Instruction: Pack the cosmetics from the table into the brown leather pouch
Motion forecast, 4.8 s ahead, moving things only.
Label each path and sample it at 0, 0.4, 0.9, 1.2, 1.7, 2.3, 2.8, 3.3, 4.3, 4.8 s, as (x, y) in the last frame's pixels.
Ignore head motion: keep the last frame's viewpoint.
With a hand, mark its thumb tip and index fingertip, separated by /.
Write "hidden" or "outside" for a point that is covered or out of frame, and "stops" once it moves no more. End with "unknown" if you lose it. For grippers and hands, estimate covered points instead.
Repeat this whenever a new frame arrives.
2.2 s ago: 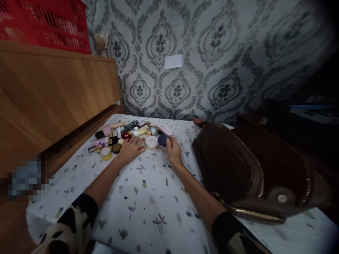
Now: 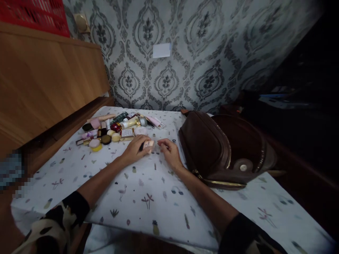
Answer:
cream jar with navy blue lid: (147, 145) (146, 152) (148, 154) (148, 155) (148, 156) (150, 151) (150, 151) (149, 152) (150, 147) (153, 150)
left hand: (151, 147)/(152, 141) (148, 146)/(150, 145) (147, 145)/(151, 143) (148, 143)/(151, 143) (148, 141)/(151, 144) (149, 143)/(152, 142) (148, 142)/(151, 145) (147, 143)/(150, 142) (154, 150)/(150, 138) (155, 159)/(152, 139)
right hand: (161, 144)/(157, 144) (151, 153)/(149, 146) (145, 161)/(147, 147) (146, 162)/(147, 148) (145, 163)/(147, 152) (147, 158)/(152, 148) (148, 159)/(151, 147) (148, 152)/(149, 150) (150, 155)/(152, 144) (148, 154)/(151, 144)

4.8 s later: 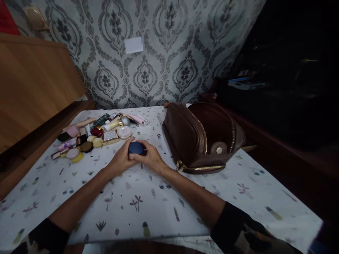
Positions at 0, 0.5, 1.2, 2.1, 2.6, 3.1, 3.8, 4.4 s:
cream jar with navy blue lid: (136, 149) (137, 149) (138, 147) (143, 150) (143, 150) (140, 150) (140, 153) (141, 154)
left hand: (140, 158)/(134, 138) (139, 158)/(135, 139) (142, 157)/(136, 137) (143, 159)/(141, 141) (142, 158)/(140, 142) (139, 158)/(139, 143) (176, 127)/(183, 113) (177, 128)/(191, 125)
right hand: (130, 154)/(133, 143) (130, 154)/(135, 144) (137, 148)/(139, 139) (138, 151)/(140, 139) (140, 152)/(142, 141) (138, 151)/(139, 140) (133, 159)/(135, 142) (133, 159)/(135, 143)

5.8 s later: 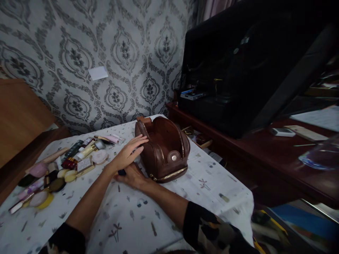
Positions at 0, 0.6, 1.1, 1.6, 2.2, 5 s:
cream jar with navy blue lid: (121, 172) (124, 154) (119, 141) (151, 120) (157, 125) hidden
left hand: (143, 147)/(150, 142) (115, 145)/(121, 145) (110, 130)/(120, 133) unknown
right hand: (113, 177)/(114, 164) (117, 160)/(123, 149) (117, 150)/(121, 135) (146, 124)/(151, 113) (152, 128)/(158, 122) (145, 129)/(145, 137)

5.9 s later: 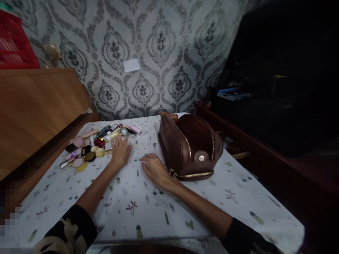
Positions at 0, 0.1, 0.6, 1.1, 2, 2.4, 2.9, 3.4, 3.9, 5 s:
frosted jar with gold lid: (123, 132) (123, 132) (123, 132) (123, 133) (124, 132) (131, 134) (136, 138) (140, 152) (140, 154) (140, 148)
left hand: (131, 145)/(127, 138) (129, 146)/(125, 139) (119, 140)/(118, 137) (126, 134)/(121, 133) (127, 133)/(123, 132) (134, 137)/(131, 132) (137, 142)/(139, 134) (144, 156)/(143, 146) (143, 159)/(145, 146) (142, 150)/(141, 141)
right hand: (143, 164)/(139, 162) (140, 162)/(136, 159) (139, 159)/(134, 158) (138, 160)/(134, 158) (139, 160)/(134, 158) (140, 159)/(135, 157) (143, 156)/(138, 152) (137, 159)/(140, 146) (137, 161)/(143, 142) (138, 162)/(143, 143)

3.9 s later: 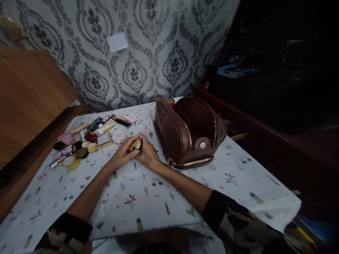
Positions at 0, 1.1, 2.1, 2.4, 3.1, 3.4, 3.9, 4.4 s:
frosted jar with gold lid: (136, 145) (135, 140) (133, 135) stops
rectangular silver and gold compact: (104, 140) (104, 140) (104, 140) (104, 140) (104, 140) (107, 142) (109, 146) (111, 147)
left hand: (138, 150)/(140, 136) (137, 141)/(135, 132) (122, 132)/(122, 127) (112, 133)/(106, 129) (98, 132)/(101, 132) (104, 133)/(106, 135) (108, 136)/(107, 138) (113, 139)/(107, 143)
right hand: (133, 153)/(138, 132) (135, 153)/(138, 134) (138, 151)/(137, 136) (138, 151)/(135, 138) stops

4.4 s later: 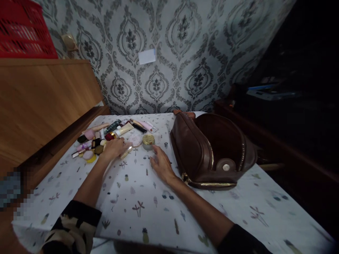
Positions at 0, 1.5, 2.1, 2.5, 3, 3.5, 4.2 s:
rectangular silver and gold compact: (126, 149) (127, 149) (127, 149) (126, 153) (126, 156) (127, 155) (143, 159)
left hand: (130, 142)/(123, 144) (133, 154)/(128, 140) (133, 151)/(129, 140) (133, 150)/(127, 144) (129, 145)/(126, 145) (128, 142)/(126, 146) (147, 152)/(144, 149)
right hand: (152, 158)/(150, 146) (152, 158)/(150, 147) (152, 158)/(150, 147) (151, 158)/(150, 147) (152, 159)/(149, 148) (150, 159)/(147, 150) (140, 163)/(144, 159)

